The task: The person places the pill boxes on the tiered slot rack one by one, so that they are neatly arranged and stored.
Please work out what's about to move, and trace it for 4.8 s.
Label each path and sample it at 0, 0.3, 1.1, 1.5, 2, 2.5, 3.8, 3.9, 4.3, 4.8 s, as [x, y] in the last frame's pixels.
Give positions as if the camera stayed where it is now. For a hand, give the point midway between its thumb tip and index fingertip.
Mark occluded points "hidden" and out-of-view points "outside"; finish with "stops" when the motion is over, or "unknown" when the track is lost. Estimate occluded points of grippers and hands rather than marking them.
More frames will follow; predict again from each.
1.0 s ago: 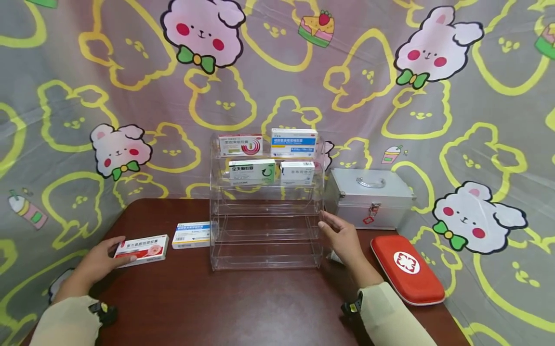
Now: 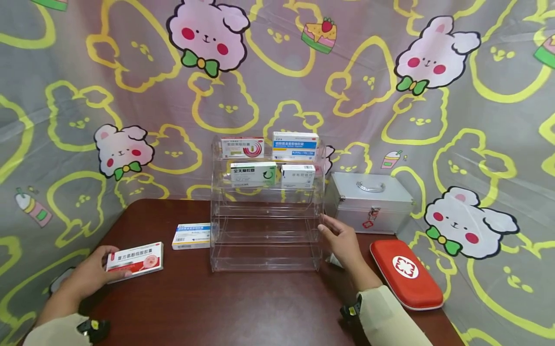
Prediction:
red and white pill box: [135, 261] [135, 261] [144, 240] [184, 217] [255, 196] [280, 195] [297, 203] [297, 203] [291, 202] [292, 201]
left hand: [121, 263] [114, 261] [120, 246] [155, 220] [231, 198] [260, 194] [278, 195] [278, 195] [268, 194] [207, 206]

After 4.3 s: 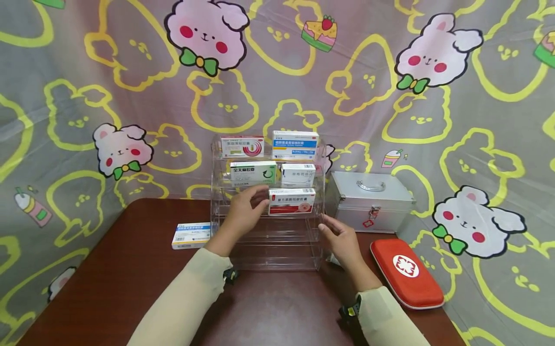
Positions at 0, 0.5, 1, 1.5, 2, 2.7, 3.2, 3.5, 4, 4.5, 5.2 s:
blue and white pill box with yellow stripe: [192, 235] [192, 235] [193, 234] [193, 234] [191, 237] [187, 233] [183, 230] [176, 211] [205, 179] [239, 183] [244, 195]
left hand: [268, 194] [207, 205] [182, 230] [181, 233] [180, 239] [170, 229] [162, 226] [151, 211] [178, 182] [216, 181] [225, 185]

